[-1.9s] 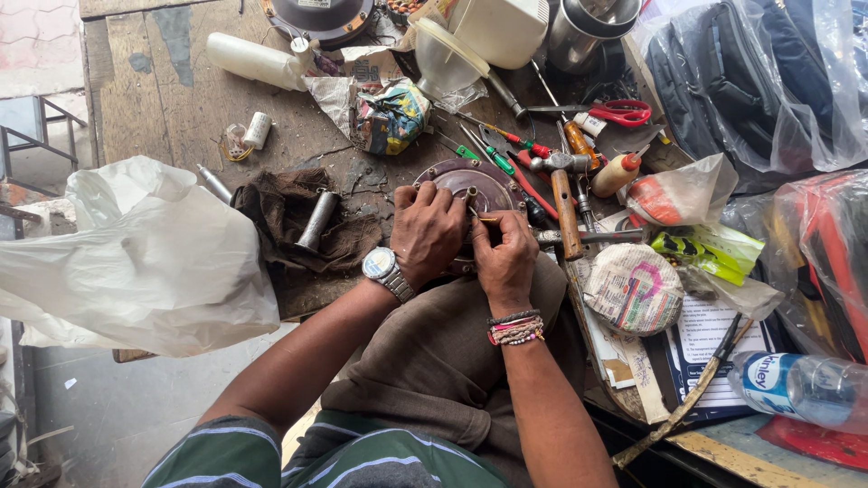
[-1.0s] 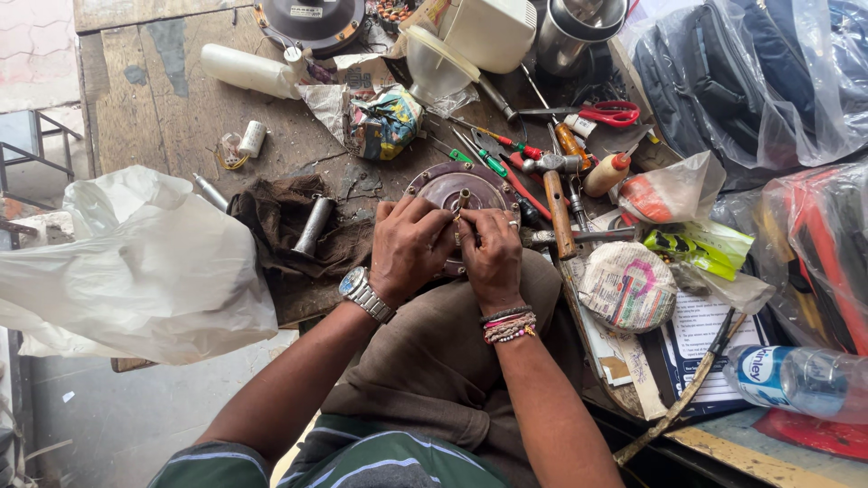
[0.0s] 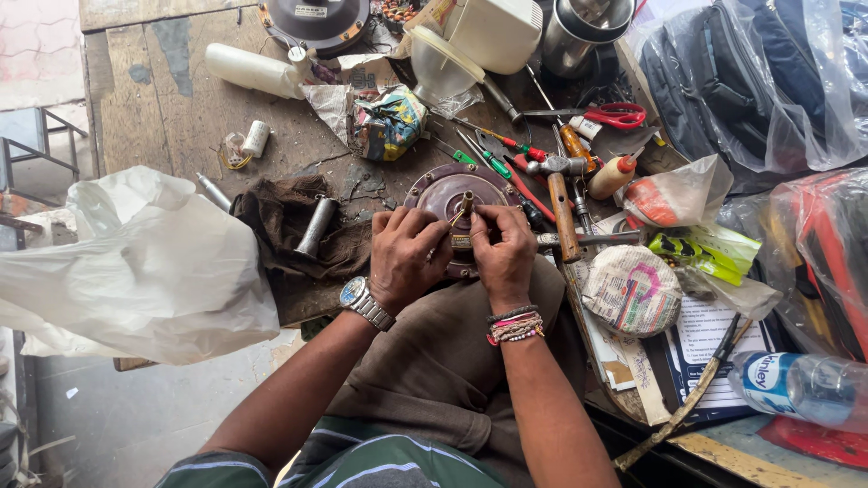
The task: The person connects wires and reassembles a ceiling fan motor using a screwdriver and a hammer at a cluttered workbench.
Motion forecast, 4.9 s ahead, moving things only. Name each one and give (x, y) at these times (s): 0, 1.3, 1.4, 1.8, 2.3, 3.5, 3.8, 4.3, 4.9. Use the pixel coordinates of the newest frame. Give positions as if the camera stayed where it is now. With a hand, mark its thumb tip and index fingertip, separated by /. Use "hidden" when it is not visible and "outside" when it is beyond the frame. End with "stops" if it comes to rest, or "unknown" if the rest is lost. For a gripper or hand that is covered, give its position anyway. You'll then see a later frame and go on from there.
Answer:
left hand: (450, 240)/(449, 227) (457, 224)/(461, 208) (459, 223)/(461, 207) (432, 231)/(430, 218) (437, 241)/(432, 231) (435, 223)/(424, 220) (438, 242)/(424, 226) (433, 226)/(425, 227) (389, 210)/(391, 205)
right hand: (476, 214)/(481, 209) (464, 214)/(474, 208) (464, 213)/(474, 207) (484, 206)/(488, 201) (447, 243)/(444, 223) (457, 223)/(455, 208) (458, 225)/(460, 204) (445, 233)/(444, 215) (448, 235)/(453, 203)

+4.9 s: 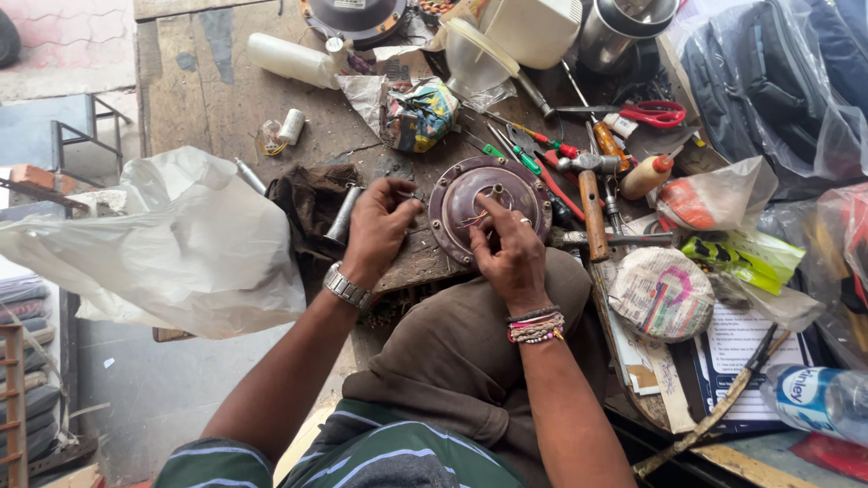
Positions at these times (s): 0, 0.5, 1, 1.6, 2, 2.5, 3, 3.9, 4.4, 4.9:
translucent white plastic strip: hidden hidden hidden hidden (274, 133) (285, 132) (298, 110) (448, 226) (484, 230) (507, 207)
left hand: (418, 200)/(419, 195) (325, 149)/(307, 128) (294, 121)/(286, 114) (292, 117)/(279, 109) (292, 134)/(252, 134) (289, 138)/(276, 139) (295, 123)/(294, 127) (438, 235)/(441, 233) (475, 229)/(474, 236) (490, 217)/(486, 200)
right hand: (475, 227)/(482, 195) (492, 214)/(509, 189) (494, 212)/(502, 191) (501, 210)/(507, 194) (508, 209)/(515, 195) (515, 205)/(519, 196) (517, 206)/(523, 193) (476, 195)/(494, 188) (483, 243)/(490, 217) (504, 213)/(519, 191)

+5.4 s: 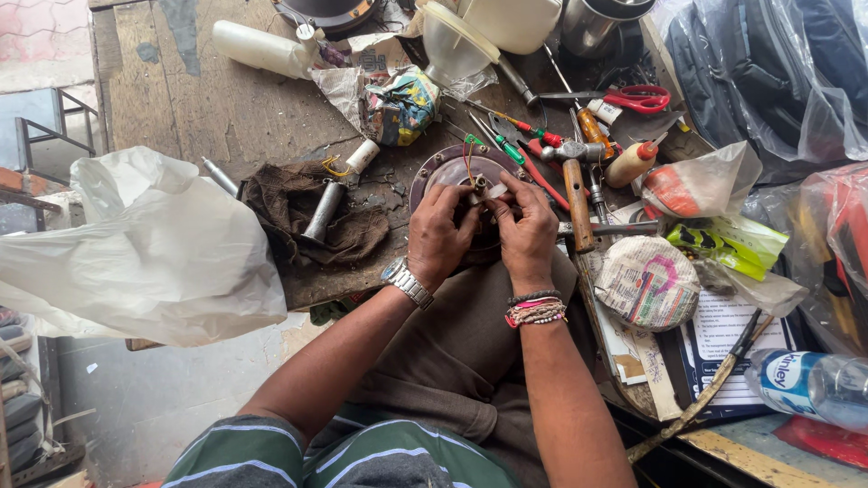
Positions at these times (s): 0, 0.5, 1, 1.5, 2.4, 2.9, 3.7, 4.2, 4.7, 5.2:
green-handled screwdriver: (500, 142) (500, 142) (500, 142) (508, 144) (516, 226) (513, 224) stops
right hand: (493, 199)/(502, 173) (499, 198)/(506, 175) (528, 157)/(536, 145) (525, 144)/(519, 132) (513, 234)/(521, 223) (506, 229)/(515, 220) (505, 226)/(519, 225) (502, 225)/(510, 225) (501, 227)/(513, 226) (500, 227)/(520, 218)

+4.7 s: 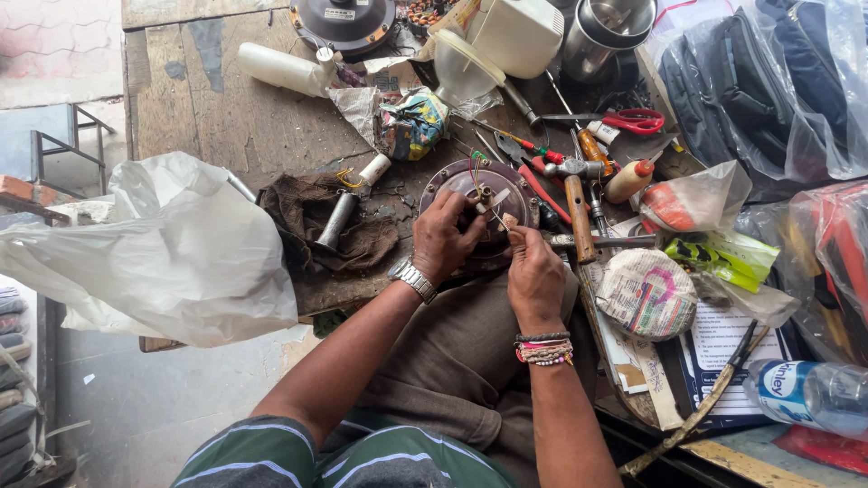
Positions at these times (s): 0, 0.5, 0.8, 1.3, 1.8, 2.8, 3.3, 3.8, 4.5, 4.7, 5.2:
right hand: (506, 234)/(517, 234) (506, 235)/(524, 227) (510, 232)/(521, 225) (511, 231)/(524, 233) (507, 226)/(518, 226) (516, 223)/(521, 228) (506, 225)/(522, 222) (507, 230)/(525, 226) (500, 235)/(503, 210) stops

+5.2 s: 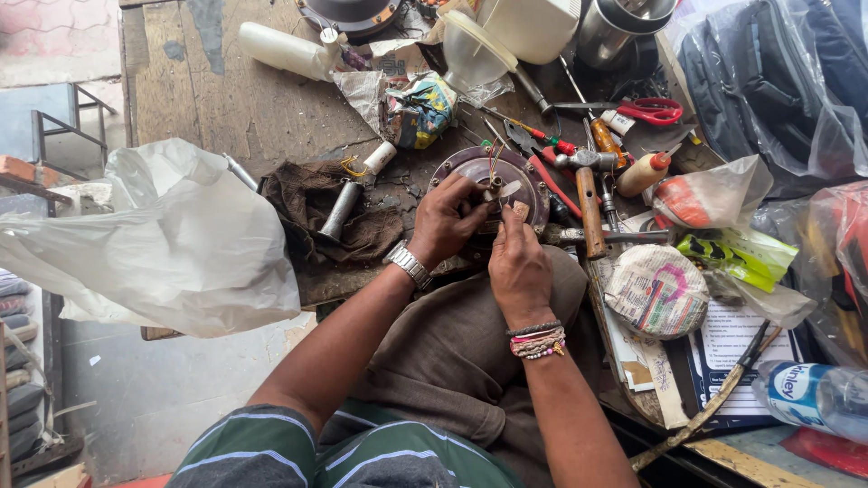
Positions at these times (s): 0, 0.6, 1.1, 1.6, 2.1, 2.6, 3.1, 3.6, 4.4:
maroon ceiling fan motor: (488, 202) (490, 209) (489, 208) (488, 206) (489, 208) (488, 206) (488, 205) (480, 200) (445, 205)
wooden-handled hammer: (589, 201) (589, 201) (589, 201) (589, 201) (589, 201) (589, 201) (587, 193) (618, 234) (540, 240)
green-handled screwdriver: (510, 221) (531, 241) (558, 238) (557, 231) (589, 224) (616, 219) hidden hidden (643, 216)
translucent white plastic strip: (507, 190) (510, 196) (497, 207) (495, 206) (493, 206) hidden hidden hidden hidden
left hand: (491, 208)/(482, 195) (487, 207)/(482, 191) (490, 210)/(525, 180) (533, 172)/(501, 158) (502, 160)/(476, 160) (498, 200)/(512, 165) (507, 185)/(489, 188) (469, 164)/(453, 181) (401, 174)/(420, 181)
right hand: (501, 226)/(506, 206) (527, 243)/(520, 236) (560, 243)/(546, 238) (557, 240)/(541, 234) (591, 227)/(578, 223) (608, 218)/(623, 203) (578, 210)/(597, 176) (602, 238)/(606, 232) (533, 256)/(525, 247)

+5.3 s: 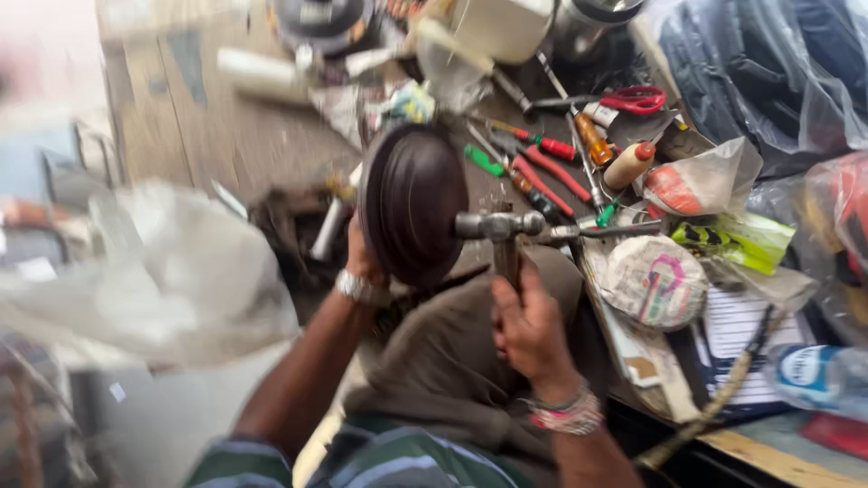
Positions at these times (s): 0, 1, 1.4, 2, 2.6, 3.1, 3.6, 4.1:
maroon ceiling fan motor: (411, 205) (421, 227) (437, 219) (470, 255) (530, 286) (468, 243) (462, 226) (440, 213)
wooden-handled hammer: (506, 264) (575, 249) (571, 210) (557, 196) stops
left hand: (382, 196)/(402, 185) (406, 204)/(423, 183) (388, 185)/(393, 206) (481, 181)/(450, 193) (532, 194)/(485, 205) (501, 150)/(477, 150) (496, 133)/(440, 136) (467, 162)/(434, 156)
right hand: (511, 296)/(506, 280) (542, 262)/(526, 253) (561, 227)/(584, 192) (504, 236)/(460, 213) (509, 264)/(483, 250) (459, 259)/(447, 262) (453, 258)/(441, 259) (546, 208)/(563, 192)

